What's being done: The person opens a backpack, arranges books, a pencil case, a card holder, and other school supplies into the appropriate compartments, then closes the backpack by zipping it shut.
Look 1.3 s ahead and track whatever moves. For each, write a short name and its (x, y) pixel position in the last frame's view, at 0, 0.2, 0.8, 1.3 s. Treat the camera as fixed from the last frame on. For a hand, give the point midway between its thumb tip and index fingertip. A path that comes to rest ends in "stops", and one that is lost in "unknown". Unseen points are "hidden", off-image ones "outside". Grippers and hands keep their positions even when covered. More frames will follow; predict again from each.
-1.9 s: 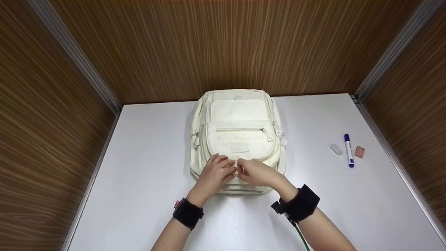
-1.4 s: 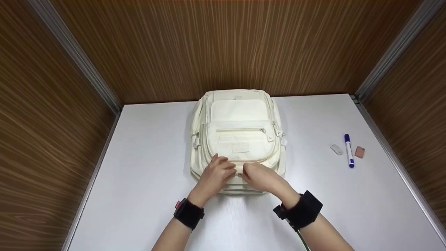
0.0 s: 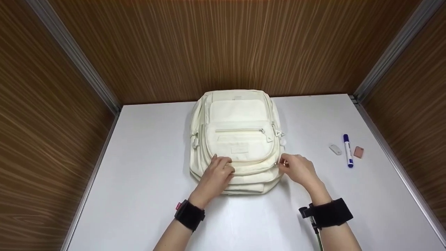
right hand: (284, 164) (282, 164) (287, 156) (285, 147)

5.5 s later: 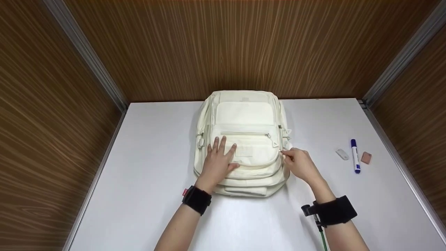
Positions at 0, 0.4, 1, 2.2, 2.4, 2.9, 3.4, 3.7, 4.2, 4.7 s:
left hand: (241, 153) (241, 153) (242, 153) (248, 166) (248, 165) (246, 165) (237, 165) (228, 164) (218, 158) (213, 149)
right hand: (287, 153) (281, 163) (265, 173) (249, 175) (254, 164) (259, 162) stops

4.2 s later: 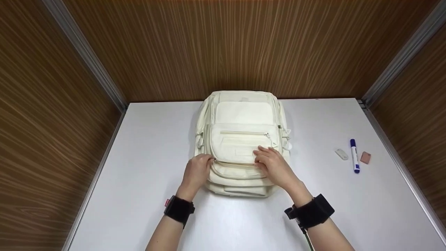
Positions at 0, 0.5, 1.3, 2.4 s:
left hand: (217, 158) (212, 149) (211, 133) (213, 127)

